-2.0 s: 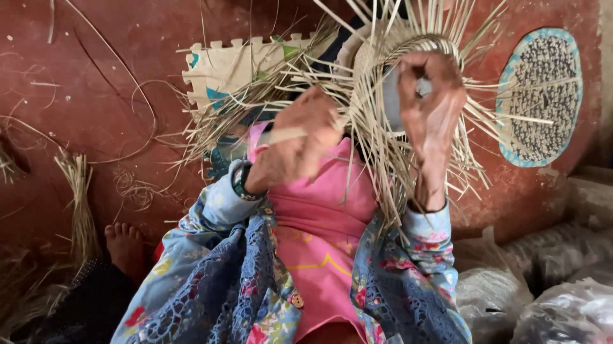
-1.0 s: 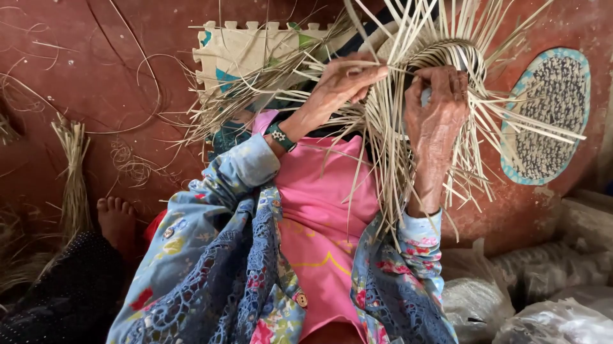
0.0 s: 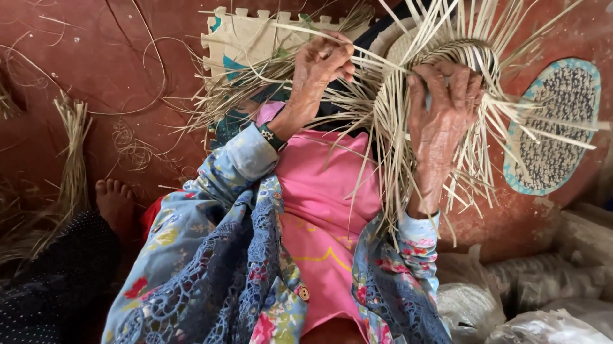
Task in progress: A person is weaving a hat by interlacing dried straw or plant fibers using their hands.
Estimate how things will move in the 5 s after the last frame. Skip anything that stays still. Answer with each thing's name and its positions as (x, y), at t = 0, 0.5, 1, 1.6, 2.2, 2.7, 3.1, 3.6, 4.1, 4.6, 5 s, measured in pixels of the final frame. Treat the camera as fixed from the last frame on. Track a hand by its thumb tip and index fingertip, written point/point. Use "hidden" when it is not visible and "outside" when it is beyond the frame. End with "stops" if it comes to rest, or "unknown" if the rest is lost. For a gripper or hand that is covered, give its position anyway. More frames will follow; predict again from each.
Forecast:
left hand: (348, 52)/(349, 41) (352, 56)/(355, 45) (380, 71)/(381, 62) (395, 67)/(392, 63) (399, 67)/(391, 62) (397, 64)/(392, 65) (394, 64)/(394, 60) (395, 69)/(390, 61) (396, 69)/(402, 63) (390, 69)/(389, 76) (403, 70)/(408, 63)
right hand: (412, 74)/(417, 68) (408, 74)/(409, 74) (411, 69)/(410, 70) (447, 75)/(438, 63) (414, 73)/(428, 69) (403, 78)/(412, 60) (409, 59)/(413, 61) (410, 61)/(413, 54) (406, 65)/(411, 66) (416, 53)/(412, 47) (414, 63)/(423, 39)

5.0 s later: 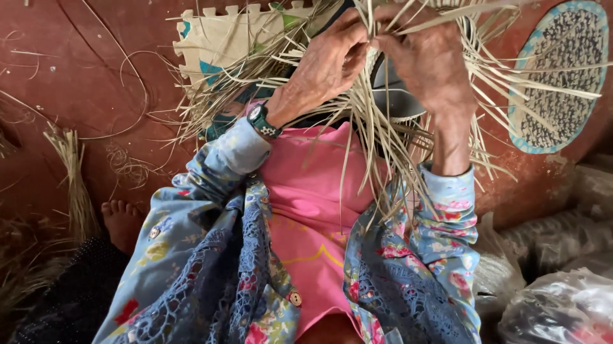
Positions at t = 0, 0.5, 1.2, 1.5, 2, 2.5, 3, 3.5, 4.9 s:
partly woven straw hat on a grey mold: (410, 55) (411, 56) (413, 59) (413, 58) (410, 57) (411, 59) (415, 59) (420, 59) (423, 58)
left hand: (366, 50)/(368, 42) (364, 43)/(363, 50) (376, 50)/(362, 54) (374, 47)/(374, 44) (368, 41)/(364, 50) (373, 44)/(361, 47) (374, 49)/(373, 50) (381, 44)/(382, 39) (389, 40)/(383, 31)
right hand: (375, 41)/(378, 13) (371, 51)/(375, 48) (388, 24)/(384, 31) (391, 32)/(397, 22) (380, 50)/(380, 46) (381, 54)/(379, 48) (395, 30)/(388, 19) (395, 28)/(396, 16) (402, 34)/(405, 32)

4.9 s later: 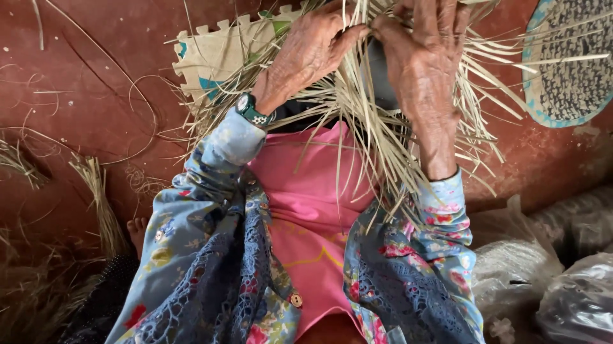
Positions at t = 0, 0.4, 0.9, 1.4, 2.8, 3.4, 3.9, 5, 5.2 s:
partly woven straw hat on a grey mold: (400, 46) (400, 46) (401, 49) (401, 47) (404, 50) (406, 56) (409, 60) (402, 52) (400, 59)
left hand: (363, 32)/(355, 24) (362, 29)/(352, 30) (370, 25)/(352, 23) (362, 25)/(353, 19) (365, 32)/(364, 21) (367, 31)/(368, 20) (362, 42)/(342, 34) (366, 40)/(362, 35) (359, 37)/(334, 46)
right hand: (375, 24)/(377, 22) (396, 27)/(405, 11) (380, 68)/(378, 66) (366, 97)/(363, 93) (353, 210)/(357, 215) (382, 233)/(374, 221) outside (358, 66)/(362, 71) (312, 96)/(304, 84)

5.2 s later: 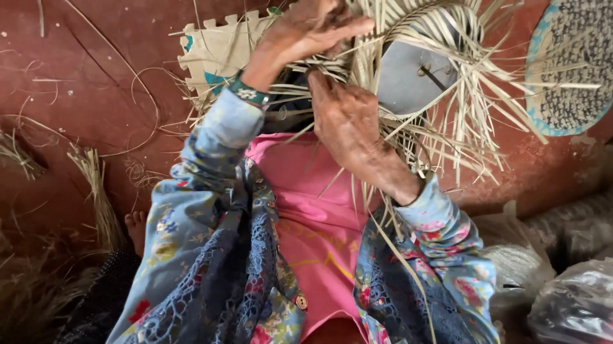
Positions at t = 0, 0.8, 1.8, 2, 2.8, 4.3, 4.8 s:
partly woven straw hat on a grey mold: (412, 55) (409, 45) (399, 53) (398, 53) (394, 50) (393, 45) (393, 43)
left hand: (371, 33)/(344, 40) (348, 48)/(349, 45) (347, 47)/(347, 47) (343, 51)/(343, 47) (355, 41)/(353, 45) (357, 31)/(343, 38) (357, 32)/(348, 39)
right hand: (321, 90)/(314, 78) (393, 62)/(386, 24) (353, 37)/(355, 22) (354, 37)/(357, 22) (359, 34)/(357, 35) (355, 48)/(348, 41) (357, 32)/(349, 20)

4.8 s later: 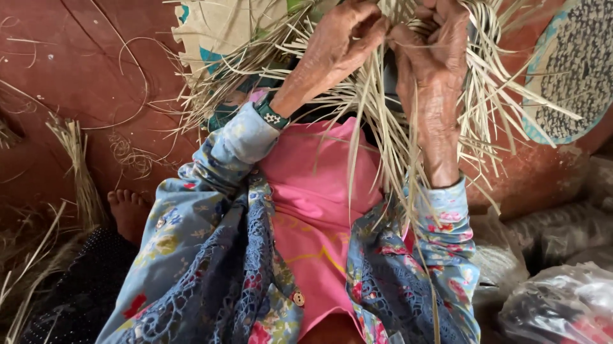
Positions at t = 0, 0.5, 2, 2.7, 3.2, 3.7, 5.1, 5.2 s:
partly woven straw hat on a grey mold: (423, 46) (425, 48) (425, 55) (369, 47) (380, 45) (393, 48) (403, 50) (407, 49)
left hand: (386, 30)/(376, 36) (387, 32)/(370, 39) (394, 47)/(369, 47) (341, 59)/(339, 39) (348, 47)/(352, 27) (352, 42)/(350, 36) (372, 42)/(357, 48) (375, 43)/(362, 40)
right hand: (388, 30)/(385, 17) (389, 29)/(392, 29) (409, 19)/(402, 11) (347, 26)/(353, 14) (346, 14)/(361, 18) (389, 73)/(385, 60) (414, 57)/(423, 32) (393, 45)/(389, 38)

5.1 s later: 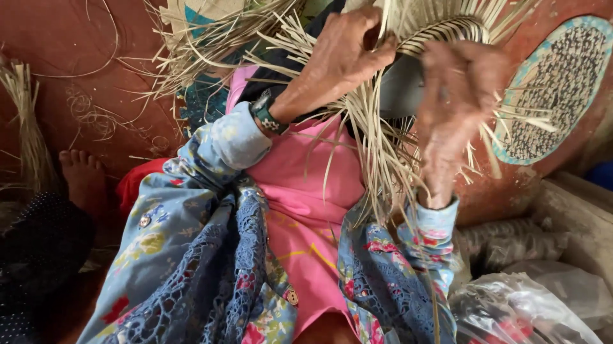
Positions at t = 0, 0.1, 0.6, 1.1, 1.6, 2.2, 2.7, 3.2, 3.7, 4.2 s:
partly woven straw hat on a grey mold: (423, 59) (426, 59) (425, 58) (424, 60) (420, 58) (413, 54) (414, 51) (412, 50) (414, 52) (409, 47)
left hand: (392, 44)/(375, 46) (395, 46)/(383, 40) (400, 45)/(389, 40) (400, 42)/(382, 30) (363, 49)/(350, 50) (367, 52)/(365, 57) (364, 51)/(365, 47) (354, 47)/(364, 44) (367, 37)/(363, 40) (370, 40)/(360, 37)
right hand: (435, 70)/(448, 46) (412, 51)/(411, 44) (396, 60)/(402, 56) (325, 90)/(320, 84) (346, 102)/(337, 87) (403, 46)/(410, 33) (372, 38)/(386, 29) (372, 42)/(376, 27) (373, 34)/(375, 34) (387, 20)/(395, 2)

